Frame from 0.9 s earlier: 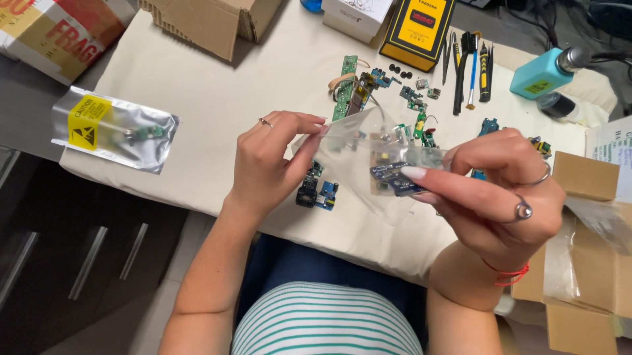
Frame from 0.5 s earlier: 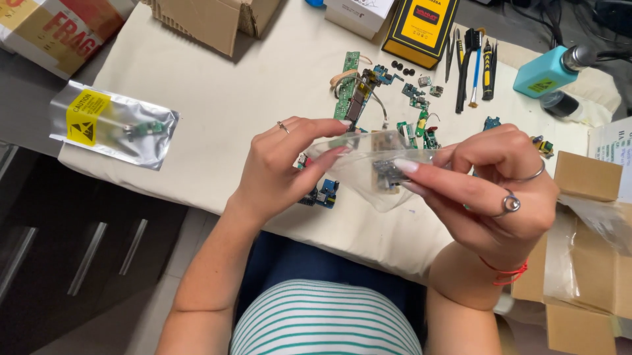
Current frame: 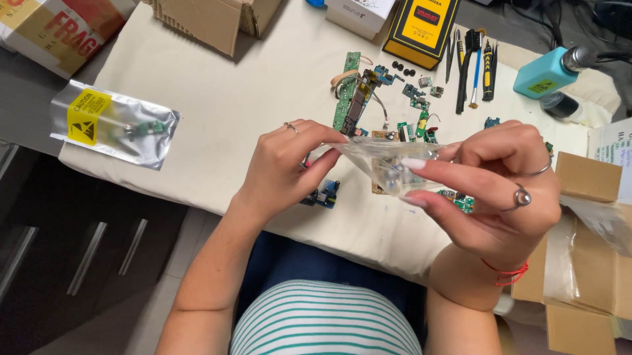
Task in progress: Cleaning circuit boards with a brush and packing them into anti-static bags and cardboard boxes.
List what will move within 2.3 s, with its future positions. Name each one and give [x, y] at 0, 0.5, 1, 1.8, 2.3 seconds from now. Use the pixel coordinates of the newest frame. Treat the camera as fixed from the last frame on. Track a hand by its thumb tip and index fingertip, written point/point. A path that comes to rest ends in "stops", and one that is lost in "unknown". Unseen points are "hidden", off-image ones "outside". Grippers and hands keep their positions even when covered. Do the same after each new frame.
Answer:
clear plastic bag: [383, 165] [385, 155] [391, 99] [211, 108] [261, 180]
small dark circuit board: [392, 176] [363, 179] [363, 178] [284, 192] [312, 215]
left hand: [332, 147]/[340, 145] [363, 189]/[370, 154] [369, 162]/[370, 162] [263, 147]/[274, 167] [277, 176]/[285, 191]
right hand: [410, 187]/[428, 161] [444, 155]/[459, 151] [477, 141]/[550, 92] [367, 217]/[372, 201] [337, 234]/[342, 211]

